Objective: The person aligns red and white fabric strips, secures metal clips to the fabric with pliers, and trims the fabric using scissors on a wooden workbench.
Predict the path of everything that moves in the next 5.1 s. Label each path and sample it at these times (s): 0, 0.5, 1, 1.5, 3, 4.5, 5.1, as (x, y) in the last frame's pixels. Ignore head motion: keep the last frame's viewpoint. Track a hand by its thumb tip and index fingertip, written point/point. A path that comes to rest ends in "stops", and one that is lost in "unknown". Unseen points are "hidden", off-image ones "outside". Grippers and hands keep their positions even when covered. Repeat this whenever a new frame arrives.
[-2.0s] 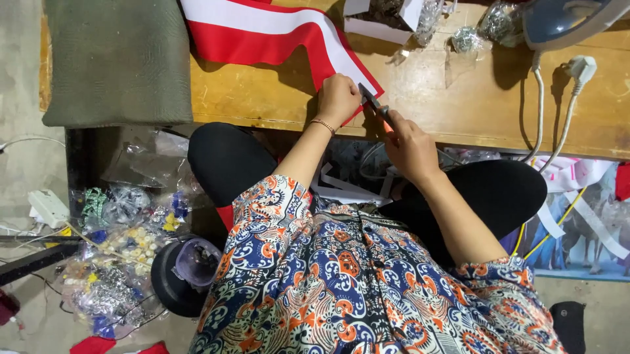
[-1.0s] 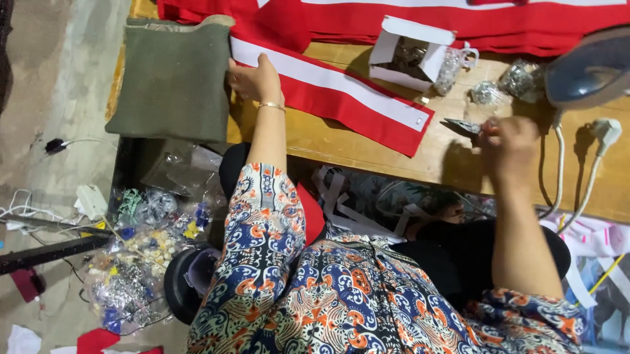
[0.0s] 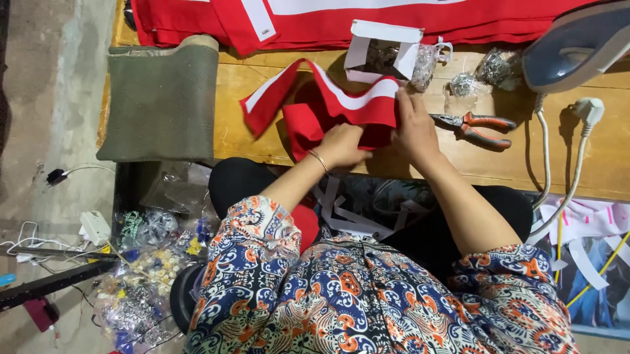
red and white fabric strip: (330, 106) (325, 96) (304, 85) (346, 101) (317, 117) stops
small metal clip: hidden hidden hidden hidden hidden (420, 103) (394, 100)
left hand: (365, 154)/(359, 143) (199, 6)/outside (271, 42)/(238, 56) (384, 121)/(380, 131) (379, 103)/(376, 95) (374, 100)/(383, 82) (373, 103)/(373, 68)
right hand: (398, 128)/(399, 88) (368, 137)/(364, 118) (344, 158)/(345, 126) (421, 97)/(422, 73) (459, 85)/(460, 79) (427, 78)/(429, 77) (394, 103)/(401, 87)

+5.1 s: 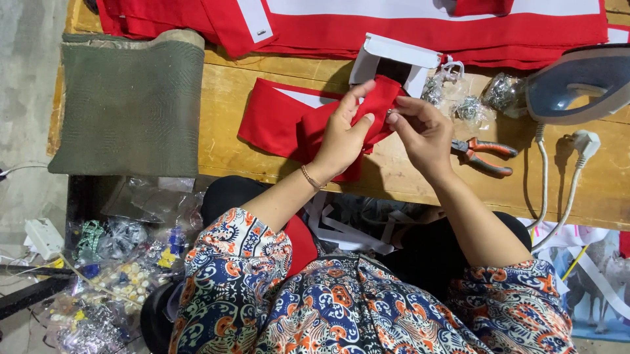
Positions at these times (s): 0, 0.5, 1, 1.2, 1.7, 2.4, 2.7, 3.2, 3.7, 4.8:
small metal clip: (391, 113) (393, 127) (394, 117) (391, 116) (394, 120) (386, 118) (388, 117) (388, 117) (390, 119) (388, 129)
left hand: (370, 116)/(372, 79) (379, 112)/(386, 105) (373, 119)/(378, 107) (374, 123)/(378, 112) (370, 112)/(378, 109) (375, 111)/(383, 109) (368, 113)/(375, 111) (369, 113)/(378, 110) (373, 117)/(383, 111) (385, 130)/(391, 124)
right hand: (391, 116)/(398, 99) (390, 133)/(394, 122) (393, 120)/(396, 112) (394, 119)/(396, 114) (394, 120)/(396, 115) (387, 118)/(389, 115) (391, 117)/(390, 116) (390, 116)/(391, 114) (391, 119)/(393, 114) (385, 136)/(416, 94)

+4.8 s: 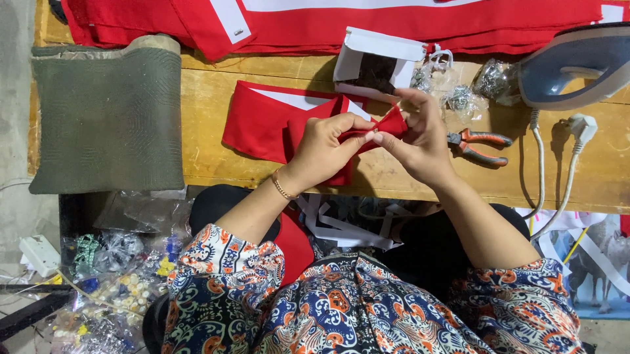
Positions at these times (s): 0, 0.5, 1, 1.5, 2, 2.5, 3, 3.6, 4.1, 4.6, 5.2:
red and white fabric strip: (291, 126) (293, 126) (293, 125) (291, 124) (295, 127) (291, 127) (293, 128) (291, 126) (322, 124) (314, 123) (311, 126)
small white cardboard box: (377, 65) (377, 65) (377, 65) (377, 65) (377, 65) (377, 65) (377, 65) (396, 42) (395, 55) stops
left hand: (371, 133)/(377, 126) (362, 134)/(369, 130) (368, 143)/(376, 140) (369, 144)/(374, 142) (356, 132)/(343, 115) (362, 129)/(344, 101) (344, 122)/(348, 120) (344, 112)/(351, 112) (359, 115)/(359, 110) (358, 121)/(360, 112) (357, 155)/(360, 156)
right hand: (373, 137)/(401, 92) (381, 127)/(381, 137) (385, 134)/(384, 142) (393, 140)/(384, 146) (391, 136)/(382, 134) (380, 139)/(369, 139) (377, 144)/(369, 121) (396, 67)/(392, 60) (372, 76)/(377, 53) (382, 77)/(382, 66) (391, 67)/(380, 60)

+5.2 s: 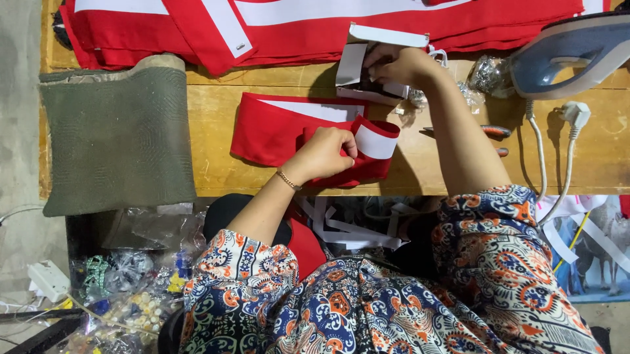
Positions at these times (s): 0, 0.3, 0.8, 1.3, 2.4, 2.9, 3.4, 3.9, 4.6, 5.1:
small white cardboard box: (378, 65) (376, 68) (376, 69) (364, 68) stops
small metal hook clasp: hidden hidden hidden (395, 141) (374, 132) stops
left hand: (350, 160)/(353, 160) (352, 158)/(355, 157) (353, 149)/(354, 146) (362, 138)/(362, 114) (371, 138)/(363, 110) (369, 137)/(363, 112) (367, 139)/(364, 118) (364, 135)/(360, 117) (369, 136)/(360, 114) (377, 138)/(367, 116)
right hand: (376, 73)/(365, 67) (378, 81)/(364, 70) (378, 79)/(370, 73) (403, 141)/(397, 131) (375, 134)/(379, 129) (378, 133)/(380, 129) (378, 132)/(378, 131) (370, 135)/(376, 129) (375, 134)/(377, 127) (376, 135)/(381, 131)

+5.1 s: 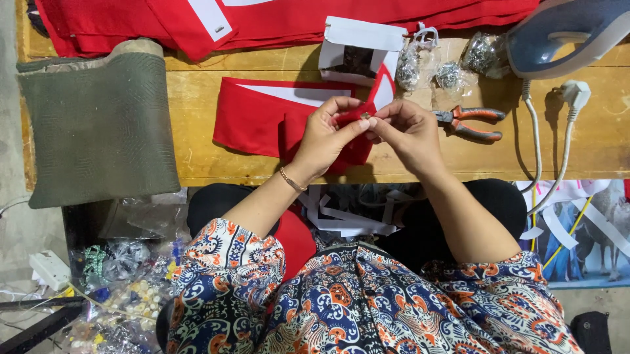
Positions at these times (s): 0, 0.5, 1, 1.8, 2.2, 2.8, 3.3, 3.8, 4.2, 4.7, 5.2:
red and white fabric strip: (288, 119) (297, 130) (283, 126) (274, 120) (271, 118) (269, 118) (267, 117) (269, 118) (264, 116) (265, 115) (272, 114)
orange-handled needle-nose pliers: (459, 119) (452, 121) (453, 124) (359, 153) (359, 150) (359, 147) (356, 138) (362, 133) (370, 127) (371, 121) (361, 141)
small metal hook clasp: (365, 116) (319, 77) (334, 92) (339, 96) (338, 96) (335, 95) (327, 92) (336, 93) (328, 88) (331, 91) (335, 101)
left hand: (370, 124)/(360, 100) (321, 82)/(292, 75) (334, 95)/(325, 94) (337, 100)/(336, 89) (337, 100)/(337, 88) (335, 101)/(334, 90) (328, 99)/(328, 90) (334, 98)/(335, 87) (329, 97)/(328, 84) (330, 103)/(330, 86) (336, 107)/(339, 93)
right hand: (370, 121)/(376, 116) (453, 139)/(459, 116) (451, 137)/(463, 130) (387, 178)/(360, 182) (390, 174)/(360, 175) (391, 171)/(362, 174) (368, 147)/(363, 160) (362, 157)/(361, 147) (376, 154)/(376, 138) (377, 138)/(385, 132) (362, 156)/(368, 156)

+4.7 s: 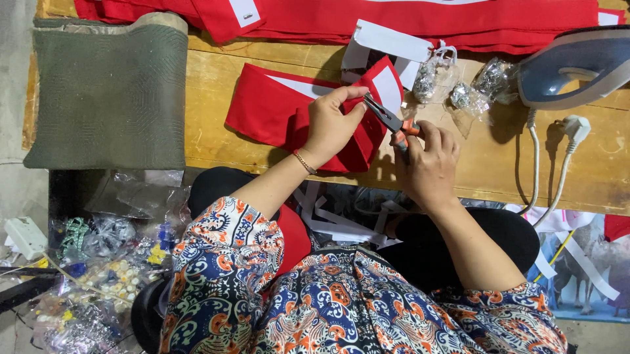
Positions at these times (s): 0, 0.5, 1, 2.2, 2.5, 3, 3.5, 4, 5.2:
red and white fabric strip: (298, 110) (300, 111) (310, 112) (318, 106) stops
orange-handled needle-nose pliers: (403, 131) (388, 149) (454, 137) (416, 147) (420, 139) (422, 138) (417, 140) (408, 138) (412, 142)
small metal hook clasp: (367, 96) (365, 107) hidden (399, 118) (397, 119) (395, 117) (394, 119) hidden hidden
left hand: (364, 108)/(368, 91) (364, 113)/(369, 100) (387, 143)/(392, 131) (396, 123)/(396, 116) (391, 122)/(393, 119) (391, 116)/(391, 119) (389, 121)/(390, 118) (394, 136)/(397, 121) (390, 139)/(395, 122)
right hand: (400, 149)/(410, 144) (382, 165)/(387, 165) (439, 163)/(437, 151) (408, 175)/(430, 141) (412, 167)/(428, 137) (421, 165)/(430, 134) (416, 165)/(421, 133) (407, 159)/(412, 128) (418, 161)/(411, 135)

